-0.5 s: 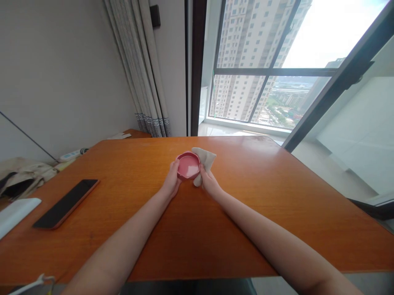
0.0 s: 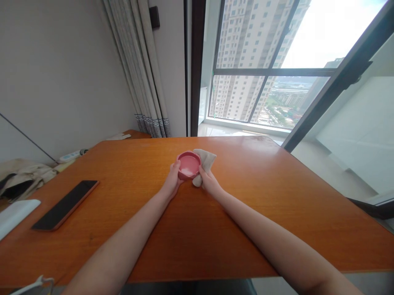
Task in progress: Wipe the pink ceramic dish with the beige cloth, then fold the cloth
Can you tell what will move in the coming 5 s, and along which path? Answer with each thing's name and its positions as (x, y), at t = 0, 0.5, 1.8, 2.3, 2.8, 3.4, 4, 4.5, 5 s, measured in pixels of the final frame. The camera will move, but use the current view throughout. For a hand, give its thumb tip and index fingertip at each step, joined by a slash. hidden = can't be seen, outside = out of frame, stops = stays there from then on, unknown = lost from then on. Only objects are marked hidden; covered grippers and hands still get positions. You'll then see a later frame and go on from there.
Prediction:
pink ceramic dish: (188, 166) (187, 167) (193, 172) (194, 173) (191, 164) (187, 168) (188, 166) (187, 168) (178, 163)
beige cloth: (204, 162) (203, 163) (207, 160) (208, 161) (206, 163) (204, 166) (203, 172) (203, 172) (193, 183)
left hand: (180, 159)/(185, 160) (178, 161)/(181, 160) (183, 162)/(186, 161) (188, 164)/(188, 165) (186, 163)/(185, 160) (179, 162)/(182, 162) (181, 161)/(182, 161) (180, 163)/(180, 164) (167, 160)/(172, 157)

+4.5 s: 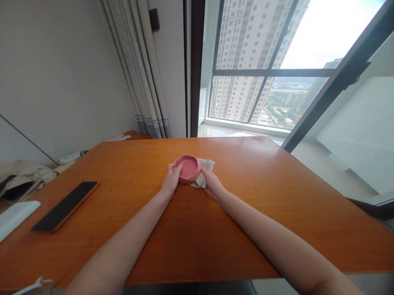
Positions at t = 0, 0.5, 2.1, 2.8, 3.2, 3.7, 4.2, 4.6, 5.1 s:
pink ceramic dish: (187, 169) (178, 164) (253, 160) stops
beige cloth: (203, 173) (193, 184) (194, 177) (186, 179) (188, 181) (182, 182) (183, 181) (181, 177) (173, 176)
left hand: (180, 164)/(180, 165) (167, 161)/(172, 158) (197, 197)/(196, 193) (156, 181)/(152, 183) (170, 173)/(169, 166) (163, 167)/(163, 169) (173, 171)/(176, 163) (162, 172)/(156, 169) (149, 163)/(147, 162)
right hand: (200, 165)/(196, 163) (199, 165)/(195, 171) (266, 158)/(270, 152) (213, 182)/(203, 178) (216, 177)/(212, 181) (203, 179)/(202, 170) (196, 180)/(197, 170) (200, 180)/(207, 168) (201, 182)/(196, 179)

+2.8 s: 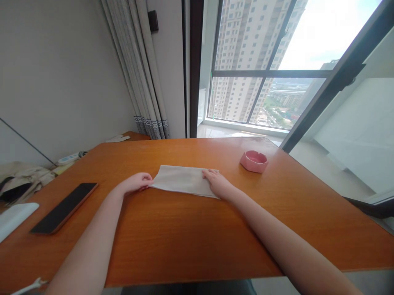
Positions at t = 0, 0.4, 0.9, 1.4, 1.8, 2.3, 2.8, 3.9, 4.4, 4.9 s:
beige cloth: (185, 180) (187, 183) (181, 183) (182, 182) (180, 179) (172, 177) (181, 178) (269, 198) (286, 201) (286, 201)
left hand: (155, 182)/(151, 184) (169, 174)/(169, 168) (162, 168)/(162, 170) (172, 173)/(175, 164) (161, 173)/(156, 170) (148, 165)/(147, 164) (196, 188)/(197, 187) (196, 193)/(197, 181) (196, 185)/(196, 179) (195, 179)/(196, 179)
right hand: (212, 183)/(202, 178) (215, 178)/(211, 182) (202, 180)/(201, 171) (195, 181)/(196, 171) (199, 181)/(206, 169) (200, 183)/(195, 179) (199, 183)/(196, 180) (251, 194)/(246, 181) (228, 177)/(221, 167) (197, 182)/(187, 173)

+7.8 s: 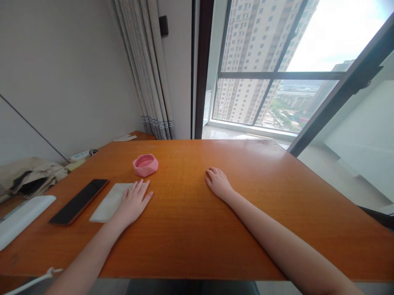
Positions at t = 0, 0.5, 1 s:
left hand: (150, 195)/(148, 183) (203, 172)/(201, 173) (205, 177)/(206, 178)

